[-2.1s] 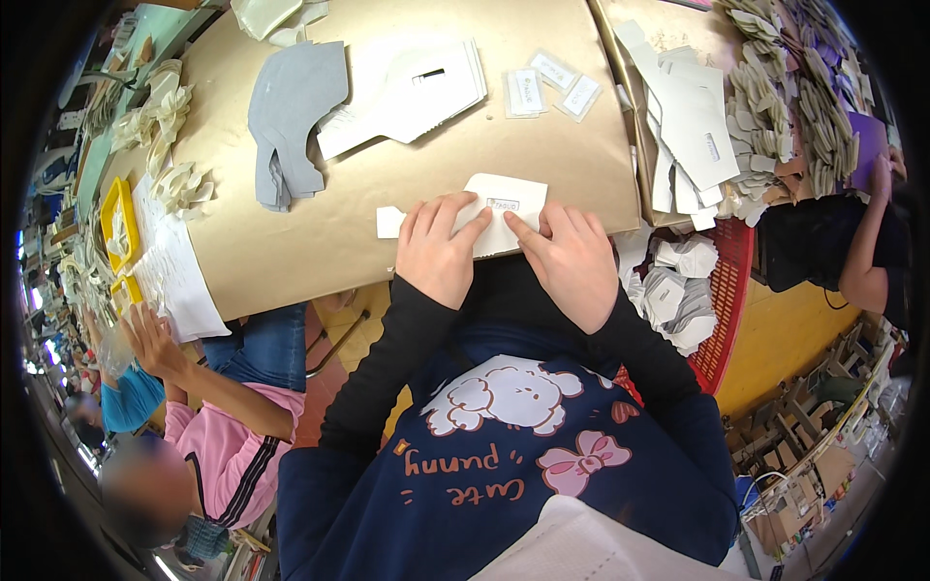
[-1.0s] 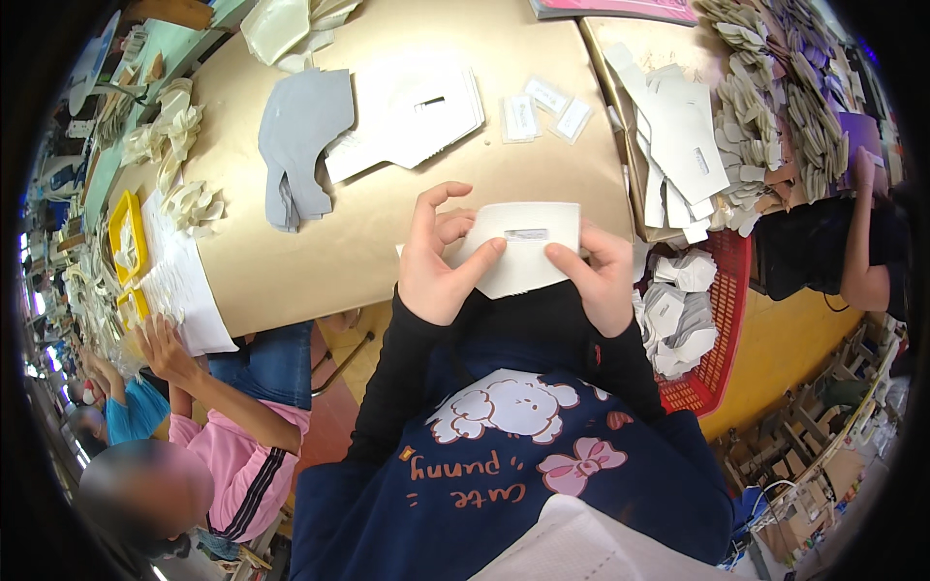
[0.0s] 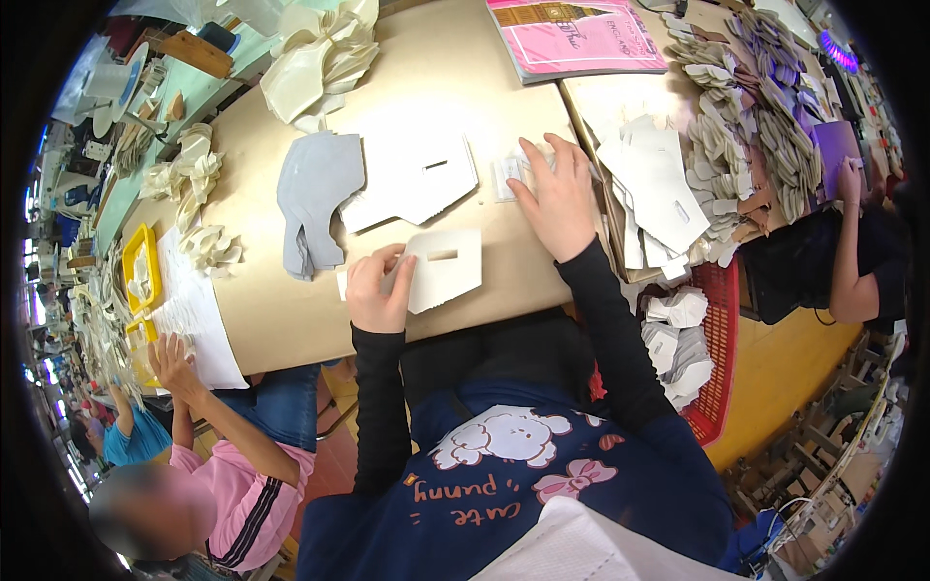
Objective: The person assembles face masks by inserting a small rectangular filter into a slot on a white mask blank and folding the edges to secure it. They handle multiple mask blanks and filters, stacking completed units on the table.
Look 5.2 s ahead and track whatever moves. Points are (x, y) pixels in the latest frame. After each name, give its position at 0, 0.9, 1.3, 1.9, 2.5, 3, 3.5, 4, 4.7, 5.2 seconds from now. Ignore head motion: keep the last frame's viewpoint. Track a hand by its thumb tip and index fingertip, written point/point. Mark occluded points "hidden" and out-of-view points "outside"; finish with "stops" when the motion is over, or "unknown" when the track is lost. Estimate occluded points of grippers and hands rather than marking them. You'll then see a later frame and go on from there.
white slotted blank: (433, 270) (410, 267) stops
small white printed label: (507, 179) (498, 195) (510, 239) (464, 248) (493, 269) (513, 278) (506, 288) (507, 294) (520, 298) (525, 294)
left hand: (405, 264)/(396, 249) (473, 257)/(466, 234) (485, 239)/(488, 236) (436, 240)/(440, 229) (494, 279)/(469, 216) (486, 276)/(466, 233) (496, 284)/(485, 244) (502, 287)/(493, 247) (516, 291)/(509, 264) (516, 291)/(503, 270)
right hand: (518, 182)/(526, 148) (519, 194)/(521, 186) (536, 219)/(537, 209) (510, 258)/(500, 234) (510, 275)/(514, 265) (531, 276)/(533, 285) (523, 290)/(514, 269) (525, 293)/(520, 283) (535, 295)/(529, 280) (537, 303)/(536, 293)

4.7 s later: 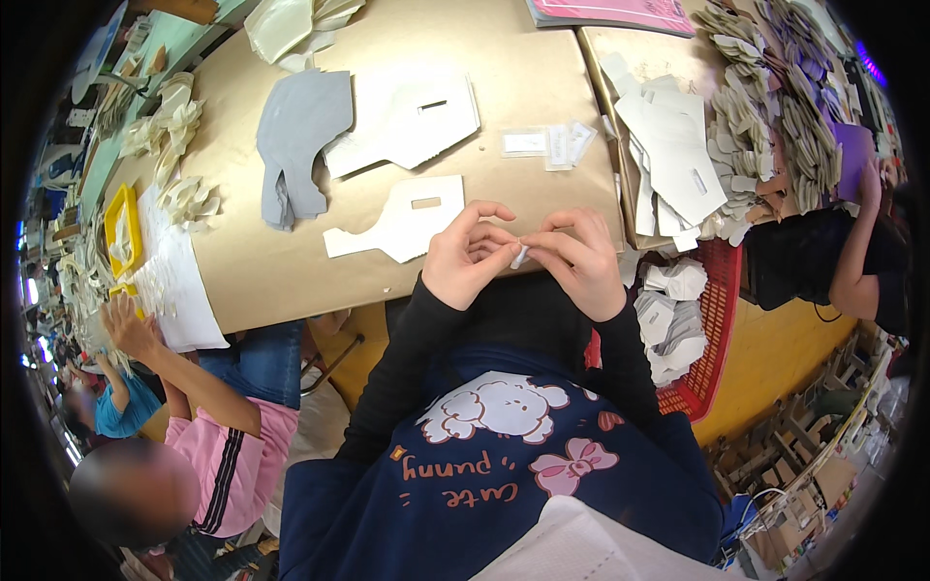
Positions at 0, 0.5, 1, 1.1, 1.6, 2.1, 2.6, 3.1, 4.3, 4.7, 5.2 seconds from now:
small white printed label: (519, 256) (525, 252) (557, 266) (567, 269) (542, 229) (543, 246) (526, 262) (541, 279) (587, 247) (558, 267) (556, 279)
translucent adhesive backing patch: hidden (532, 245) (550, 255) (557, 257) (516, 227) (532, 236) (514, 255) (509, 269) (513, 222) stops
left hand: (515, 248)/(508, 218) (514, 248)/(502, 224) (534, 246)/(499, 250) (542, 246)/(504, 258) (498, 217)/(469, 230) (525, 257)/(494, 201) (496, 254)/(496, 246) (484, 251)/(484, 243) (529, 255)/(530, 243) (549, 273)/(543, 268) (549, 288)/(544, 284)
right hand: (535, 253)/(530, 237) (537, 263)/(537, 252) (553, 283)/(561, 276) (561, 283)/(569, 278) (565, 282)/(585, 266) (532, 255)/(530, 261) (536, 269)/(535, 289) (555, 287)/(555, 306) (587, 268)/(593, 278) (566, 271)/(576, 261) (569, 268)/(563, 278)

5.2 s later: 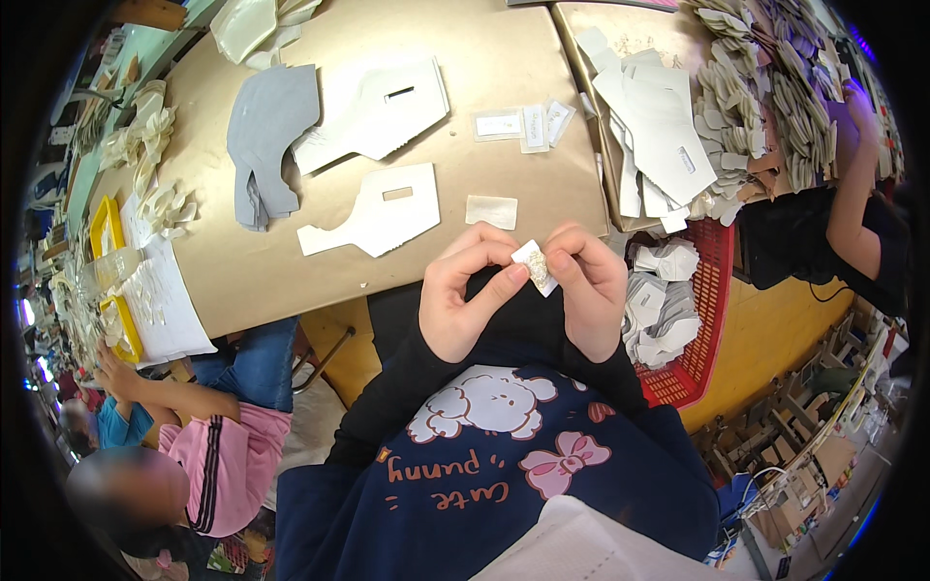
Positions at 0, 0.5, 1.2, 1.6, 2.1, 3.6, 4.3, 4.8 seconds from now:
small white printed label: (535, 267) (507, 263) (518, 277) (517, 275) (505, 247) (481, 213) stops
left hand: (527, 277)/(523, 273) (495, 272)/(497, 270) (507, 269)/(507, 279) (496, 264)/(509, 287) (492, 240)/(522, 255) (466, 215)/(467, 198) stops
right hand: (548, 256)/(542, 266) (618, 219)/(594, 238) (516, 257)/(519, 275) (531, 249)/(514, 287) (511, 250)/(506, 236) (484, 209)/(486, 212) (486, 206)/(490, 214) (493, 210)/(500, 220)

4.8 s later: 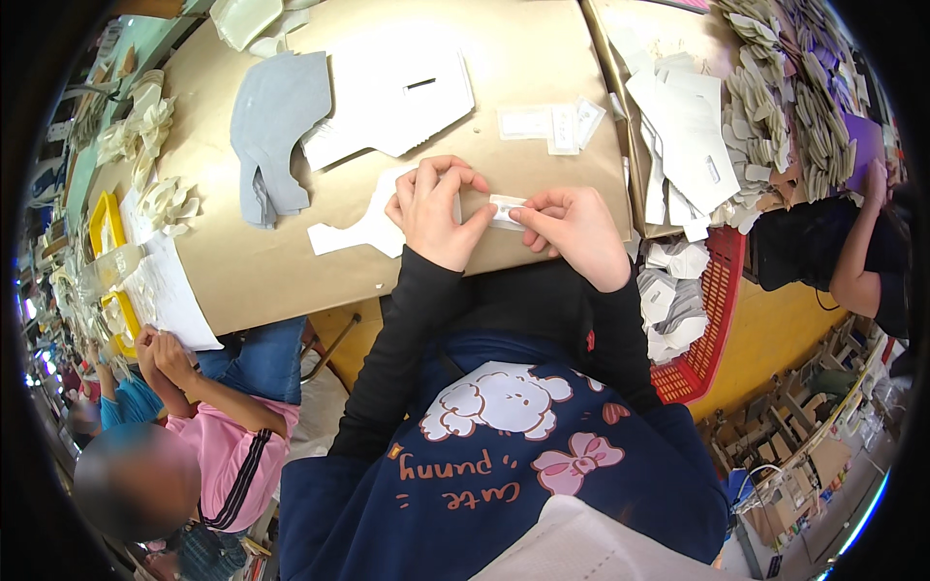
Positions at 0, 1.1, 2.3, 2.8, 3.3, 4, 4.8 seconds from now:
small white printed label: (507, 214) (514, 214) (513, 213) (513, 213) (513, 211) (514, 213) (523, 233)
translucent adhesive backing patch: (504, 200) (504, 200) (508, 204) (511, 208) (511, 204) (513, 208) (520, 226)
left hand: (490, 210)/(481, 195) (477, 250)/(499, 214) (475, 259)/(508, 218) (470, 259)/(495, 219) (480, 252)/(509, 211) (482, 246)/(499, 215) (503, 215)/(500, 200)
right hand: (515, 210)/(520, 219) (520, 209)/(530, 222) (532, 216)/(543, 222) (518, 237)/(508, 205) (537, 231)/(529, 201) (543, 246)/(534, 217) (548, 230)/(553, 224)

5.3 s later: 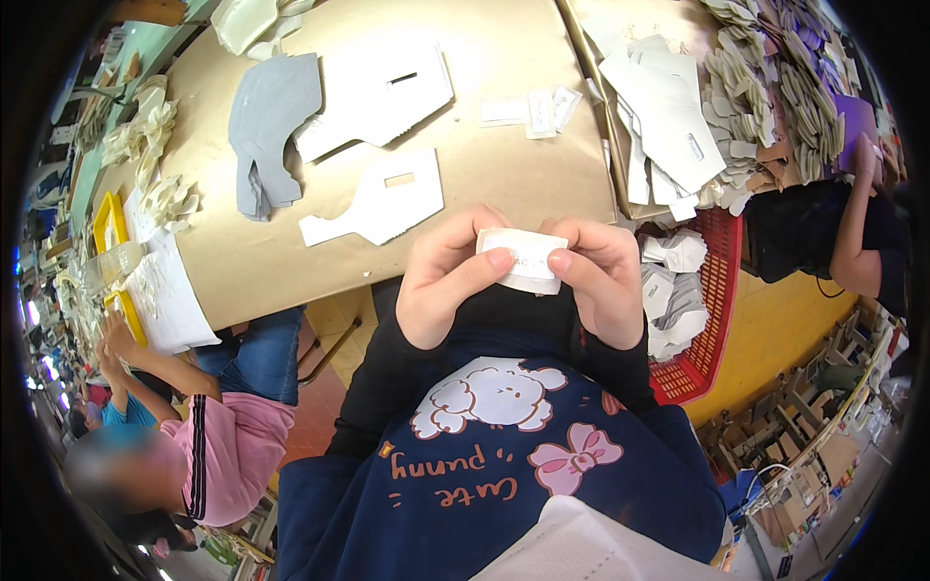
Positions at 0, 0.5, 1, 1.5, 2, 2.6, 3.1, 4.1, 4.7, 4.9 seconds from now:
small white printed label: (525, 263) (521, 274) (511, 279) (524, 277) (507, 201) (508, 204) (508, 204) (507, 205) (506, 203) (513, 201)
translucent adhesive backing patch: (523, 257) (521, 270) (511, 273) (524, 273) (507, 198) (509, 202) (507, 201) (506, 202) (505, 200) (512, 198)
left hand: (501, 256)/(507, 258) (475, 259)/(493, 271) (517, 274)/(505, 287) (508, 255)/(511, 279) (483, 197)/(476, 179) (492, 238)/(500, 204) (494, 240)/(501, 198) (495, 253)/(515, 212) (494, 246)/(514, 203) (495, 243)/(510, 195)
right hand: (546, 258)/(541, 269) (548, 273)/(541, 286) (513, 280)/(525, 281) (540, 258)/(536, 276) (529, 203)/(543, 184) (535, 221)/(527, 195) (533, 204)/(535, 193) (530, 207)/(538, 198) (532, 195)/(539, 193) (534, 194)/(543, 189)

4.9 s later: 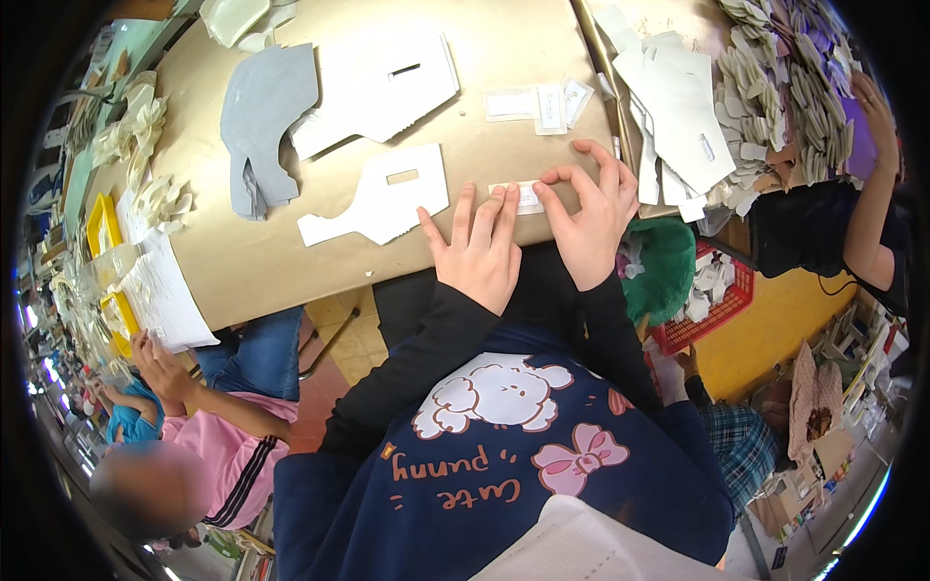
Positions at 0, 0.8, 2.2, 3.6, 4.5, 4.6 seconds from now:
white slotted blank: (391, 195) (443, 229) (511, 220) stops
left hand: (500, 240)/(516, 191) (416, 226)/(389, 202) (488, 212)/(478, 206) stops
right hand: (541, 190)/(550, 186) (556, 225)/(558, 200) (546, 199)/(558, 201) (546, 199)/(559, 201) (542, 205)/(548, 191) (534, 206)/(547, 192)

